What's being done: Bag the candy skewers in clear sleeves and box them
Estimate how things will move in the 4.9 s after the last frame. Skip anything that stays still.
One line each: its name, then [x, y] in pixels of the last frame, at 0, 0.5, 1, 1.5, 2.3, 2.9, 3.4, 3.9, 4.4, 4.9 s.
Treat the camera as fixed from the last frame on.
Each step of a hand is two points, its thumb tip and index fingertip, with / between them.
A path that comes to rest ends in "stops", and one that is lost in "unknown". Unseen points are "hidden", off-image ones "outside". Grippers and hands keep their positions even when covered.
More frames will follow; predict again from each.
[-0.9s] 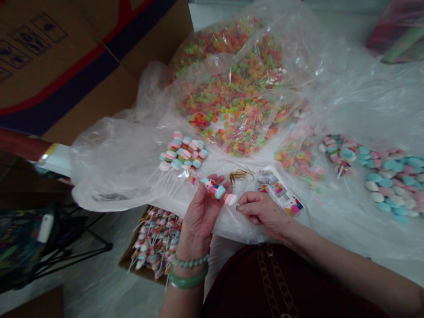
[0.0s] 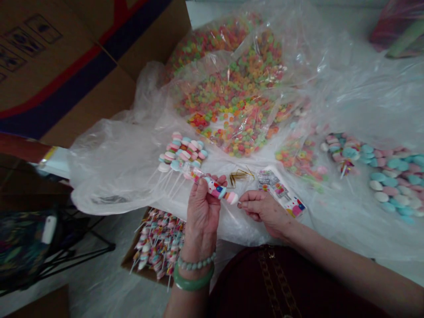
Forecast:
pastel marshmallow candy skewer: [222, 193] [223, 194] [222, 221] [223, 217] [220, 210] [221, 207] [224, 204] [219, 201] [223, 197] [224, 194]
clear printed candy sleeve: [208, 182] [207, 181] [197, 216] [199, 208] [200, 199] [202, 199] [211, 198] [213, 199] [217, 192] [219, 192]
left hand: [205, 178]/[207, 177] [212, 182]/[219, 182] [199, 202]/[211, 201] [201, 200]/[217, 195] [205, 189]/[214, 187] [213, 193]/[214, 188] [214, 194]/[226, 192] [220, 195]/[227, 193] [215, 186]/[220, 183] [218, 184]/[222, 183]
right hand: [240, 206]/[241, 209] [240, 211]/[241, 213] [248, 233]/[250, 231] [248, 237]/[250, 239] [244, 226]/[245, 229] [244, 224]/[246, 231] [242, 223]/[244, 227] [241, 216]/[242, 224] [244, 213]/[244, 217] [246, 211]/[247, 215]

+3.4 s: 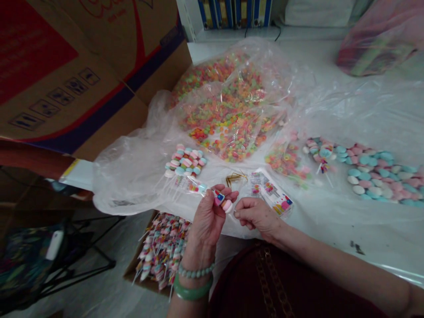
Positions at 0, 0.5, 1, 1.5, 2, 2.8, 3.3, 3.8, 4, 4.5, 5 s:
pastel marshmallow candy skewer: [219, 199] [215, 197] [219, 194] [219, 192] [221, 186] [219, 191] [223, 181] [227, 176] [227, 176] [229, 174] [217, 188]
clear printed candy sleeve: [208, 193] [210, 194] [214, 190] [215, 190] [219, 184] [217, 190] [222, 180] [226, 175] [225, 175] [227, 173] [216, 187]
left hand: [210, 188]/[221, 188] [215, 189]/[221, 189] [212, 186]/[216, 183] [214, 184]/[218, 183] [215, 182]/[222, 182] [208, 183]/[209, 185] [228, 189]/[236, 189] [238, 196]/[241, 194] [235, 192]/[232, 189] [240, 193]/[240, 199] [220, 181]/[226, 180]
right hand: [234, 215]/[237, 219] [234, 210]/[235, 217] [237, 206]/[237, 210] [238, 205]/[239, 209] [236, 202]/[237, 205] [240, 202]/[241, 206] [240, 198]/[241, 199] [241, 192]/[244, 198] [242, 195]/[244, 200] [244, 192]/[245, 198] [234, 203]/[233, 209]

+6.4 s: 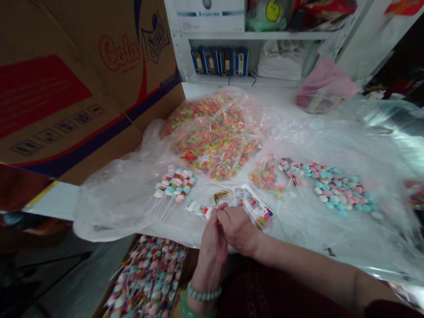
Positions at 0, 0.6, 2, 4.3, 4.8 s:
pastel marshmallow candy skewer: [203, 211] [218, 209] [195, 194] hidden hidden
clear printed candy sleeve: [201, 210] [218, 207] [194, 192] hidden hidden
left hand: [218, 208]/[225, 207] [220, 220]/[225, 233] [196, 207]/[199, 213] unknown
right hand: [220, 221]/[217, 223] [212, 214]/[214, 209] [221, 186]/[218, 189] unknown

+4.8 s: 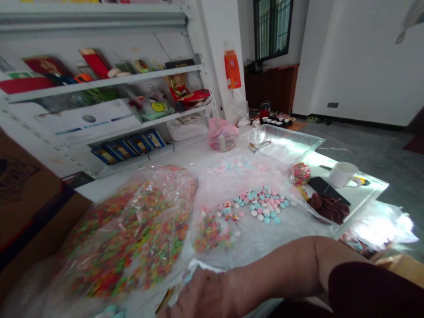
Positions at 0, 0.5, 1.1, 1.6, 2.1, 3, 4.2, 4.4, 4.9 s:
pastel marshmallow candy skewer: hidden outside [238, 222] stops
clear printed candy sleeve: hidden outside [238, 222] stops
clear printed candy sleeve: hidden hidden [193, 310] [195, 302] outside outside outside outside outside
right hand: [176, 315]/[180, 315] outside [246, 230]/[245, 228] [201, 296]/[197, 279] outside outside outside outside outside

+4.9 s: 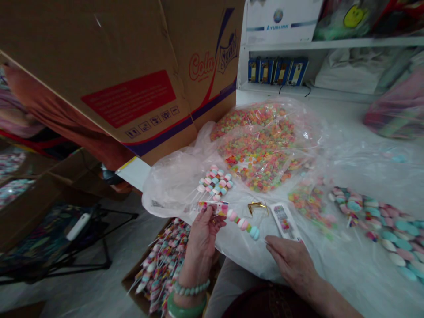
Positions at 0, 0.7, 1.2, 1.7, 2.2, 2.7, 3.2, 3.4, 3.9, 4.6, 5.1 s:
clear printed candy sleeve: [213, 208] [220, 209] [223, 210] [228, 209] [226, 210] [227, 210] [230, 212] [228, 209] stops
left hand: [213, 208]/[215, 207] [217, 210]/[220, 210] [225, 208]/[227, 208] [234, 211]/[236, 212] [231, 209]/[231, 204] [229, 206]/[234, 207] [233, 209]/[234, 206] [234, 207]/[234, 205] [234, 206]/[234, 205] [236, 208]/[235, 211] [231, 206]/[232, 204]
right hand: [270, 247]/[265, 249] [273, 241]/[265, 240] [270, 244]/[266, 250] [267, 243]/[265, 251] [257, 246]/[254, 255] [259, 241]/[259, 250] [261, 244]/[258, 248] [260, 247]/[261, 250] [257, 241]/[256, 248] [265, 232]/[262, 238] [256, 235]/[253, 241]

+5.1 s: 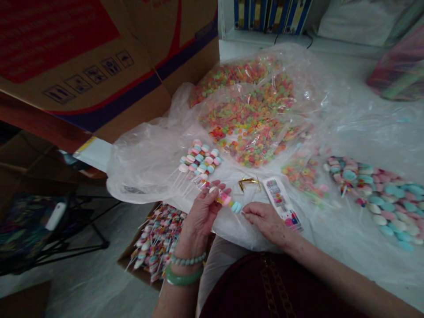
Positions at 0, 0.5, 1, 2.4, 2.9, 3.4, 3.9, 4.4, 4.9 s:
pastel marshmallow candy skewer: [227, 201] [228, 198] [227, 193] [231, 195] [230, 195] [225, 198] [222, 196] [227, 195] [227, 184]
clear printed candy sleeve: [214, 191] [223, 192] [221, 187] [227, 191] [228, 194] [224, 198] [221, 195] [227, 194] [227, 183]
left hand: [217, 188]/[218, 184] [226, 185]/[234, 190] [230, 187]/[235, 188] [234, 193]/[237, 193] [254, 210]/[253, 202] [242, 199]/[247, 203] [239, 215]/[242, 222] [228, 213]/[226, 220] [229, 200]/[230, 204]
right hand: [246, 215]/[243, 221] [244, 215]/[244, 221] [251, 209]/[247, 205] [246, 210]/[244, 214] [254, 210]/[251, 218] [247, 215]/[242, 213] [242, 217]/[242, 217] [244, 197]/[241, 202] [248, 190]/[245, 194]

